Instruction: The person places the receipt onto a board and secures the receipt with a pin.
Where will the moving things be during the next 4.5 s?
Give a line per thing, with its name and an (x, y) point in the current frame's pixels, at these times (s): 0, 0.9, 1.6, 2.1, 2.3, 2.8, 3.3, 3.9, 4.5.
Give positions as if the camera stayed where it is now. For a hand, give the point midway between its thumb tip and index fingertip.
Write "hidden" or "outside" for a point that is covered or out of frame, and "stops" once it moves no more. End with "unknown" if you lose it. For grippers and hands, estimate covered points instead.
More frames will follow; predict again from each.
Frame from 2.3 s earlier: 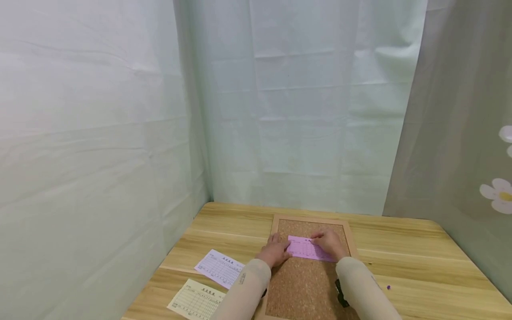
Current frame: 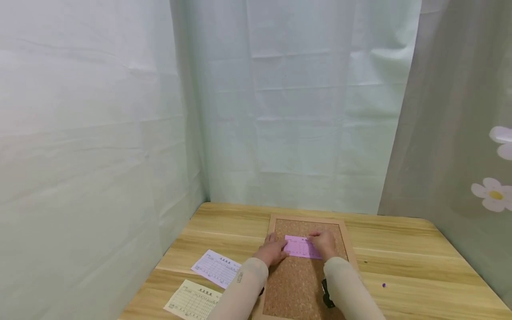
right hand: (302, 239) (301, 242) (301, 242) (301, 242) (301, 242) (302, 243) (303, 239) (320, 236) (341, 235)

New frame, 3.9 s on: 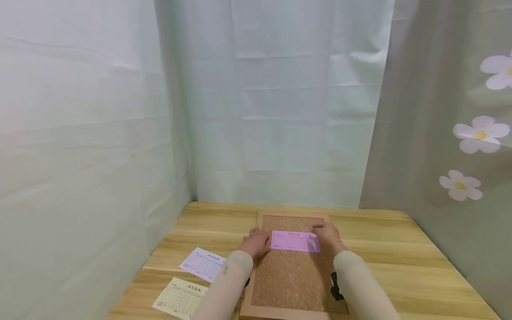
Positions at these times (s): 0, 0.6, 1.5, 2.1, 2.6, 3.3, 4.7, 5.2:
left hand: (262, 242) (258, 231) (240, 226) (227, 228) (219, 231) (196, 239) (176, 251) (173, 255)
right hand: (305, 230) (325, 228) (332, 252) (330, 260) stops

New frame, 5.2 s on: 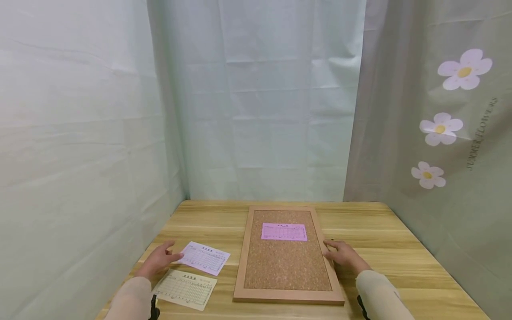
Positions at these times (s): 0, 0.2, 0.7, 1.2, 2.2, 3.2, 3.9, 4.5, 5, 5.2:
left hand: (169, 249) (168, 252) (168, 254) (168, 256) (170, 257) (170, 259) (171, 257) (170, 255) (168, 252) (167, 252)

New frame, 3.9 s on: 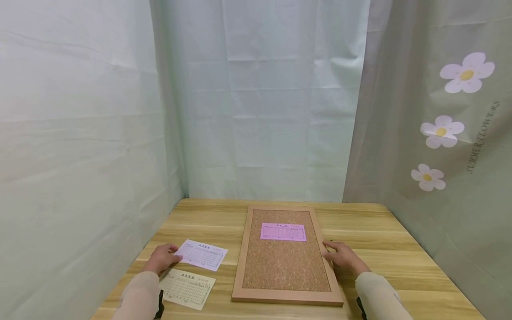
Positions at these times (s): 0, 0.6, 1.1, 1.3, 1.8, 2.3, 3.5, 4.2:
pale lavender receipt: (201, 255) (200, 249) (199, 251) (198, 250) (198, 246) (201, 237) (217, 220) (239, 220)
left hand: (169, 256) (168, 254) (166, 251) (165, 250) (164, 248) (168, 240) (186, 226) (208, 226)

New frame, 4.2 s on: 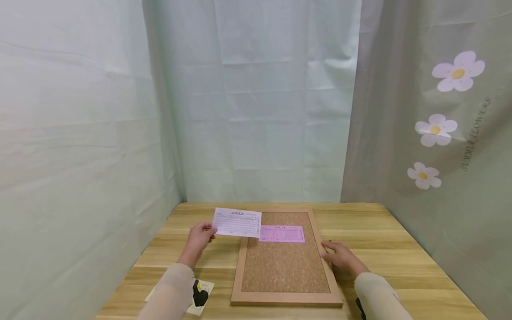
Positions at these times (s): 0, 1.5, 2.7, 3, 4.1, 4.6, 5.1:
pale lavender receipt: (237, 222) (268, 232) (282, 244) (283, 246) (282, 251) stops
left hand: (206, 229) (237, 238) (253, 250) (254, 252) (250, 250) stops
right hand: (314, 250) (310, 242) (295, 250) (296, 254) unknown

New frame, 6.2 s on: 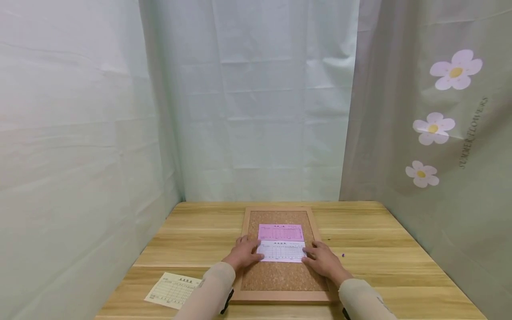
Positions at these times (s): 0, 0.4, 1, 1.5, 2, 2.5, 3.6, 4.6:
right hand: (296, 256) (295, 256) (296, 255) (295, 255) (296, 255) (297, 255) (321, 234) (337, 241)

